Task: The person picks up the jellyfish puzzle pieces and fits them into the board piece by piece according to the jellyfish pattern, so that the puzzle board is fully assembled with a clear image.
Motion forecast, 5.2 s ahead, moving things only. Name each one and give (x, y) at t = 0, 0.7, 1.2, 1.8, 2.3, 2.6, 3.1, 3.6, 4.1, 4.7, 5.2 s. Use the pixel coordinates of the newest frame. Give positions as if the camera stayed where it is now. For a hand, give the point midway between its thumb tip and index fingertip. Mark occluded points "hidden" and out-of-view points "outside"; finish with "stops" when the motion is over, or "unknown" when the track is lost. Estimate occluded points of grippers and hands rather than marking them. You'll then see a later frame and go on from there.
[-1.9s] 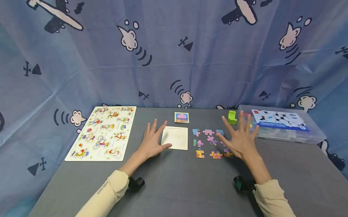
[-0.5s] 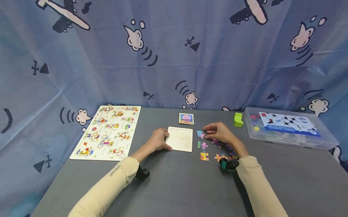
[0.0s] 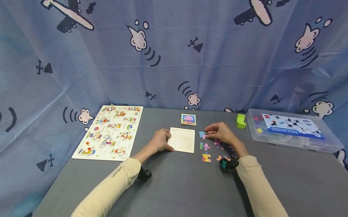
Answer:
blue corner puzzle piece with pink patch: (203, 134) (198, 133) (194, 132) (187, 131) (182, 133) (179, 133) (175, 132) stops
right hand: (211, 133) (207, 132) (204, 131) (195, 131) (190, 132) (187, 133) (184, 132) (184, 132) (194, 129) (214, 128) (224, 131)

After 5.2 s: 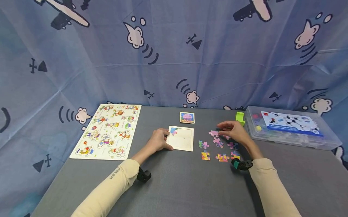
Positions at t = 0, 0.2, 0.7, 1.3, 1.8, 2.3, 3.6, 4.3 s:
pink puzzle piece with thin blue edge: (214, 133) (214, 133) (214, 133) (212, 130) (212, 129) (208, 128) (184, 129) (180, 130)
right hand: (223, 130) (224, 132) (223, 133) (220, 130) (220, 129) (217, 128) (193, 130) (189, 131)

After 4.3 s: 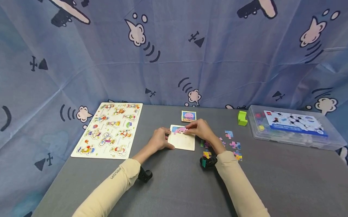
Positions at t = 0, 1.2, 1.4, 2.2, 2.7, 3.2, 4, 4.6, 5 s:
right hand: (191, 130) (192, 132) (191, 131) (190, 131) (190, 131) (192, 130) (221, 125) (237, 131) (237, 133)

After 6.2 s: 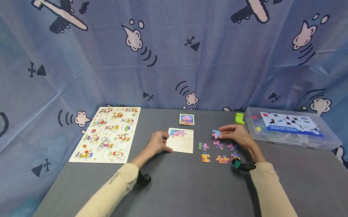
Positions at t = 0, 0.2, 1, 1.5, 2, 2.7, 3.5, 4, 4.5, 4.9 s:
blue corner puzzle piece with pink tab: (216, 134) (212, 134) (195, 133) (190, 133) stops
green and pink puzzle piece: (203, 146) (203, 146) (203, 146) (203, 146) (203, 146) (203, 146) (203, 146) (203, 146) (202, 143) (195, 142)
right hand: (225, 133) (220, 133) (203, 132) (198, 132) (195, 133) (195, 134) (197, 131) (209, 142) (208, 143) (201, 141)

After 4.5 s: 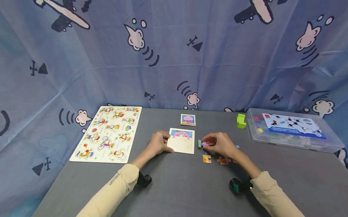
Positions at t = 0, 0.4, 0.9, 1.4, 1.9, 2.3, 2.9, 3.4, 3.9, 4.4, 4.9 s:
green and pink puzzle piece: (203, 144) (196, 142) (185, 141) (176, 139) stops
right hand: (209, 144) (202, 142) (192, 141) (183, 138) (181, 138) (181, 138) (180, 137) (181, 136) (196, 135) (220, 138) (225, 143)

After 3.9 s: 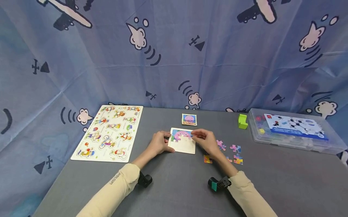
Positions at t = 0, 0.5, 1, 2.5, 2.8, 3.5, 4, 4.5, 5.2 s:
pink cross-shaped puzzle piece: (221, 145) (221, 145) (220, 144) (214, 140) (210, 140) (200, 138) (189, 138) (182, 139) (182, 138)
right hand: (197, 135) (221, 138) (227, 144) (224, 141) (220, 141) (210, 139) (199, 138) (191, 139) (191, 139)

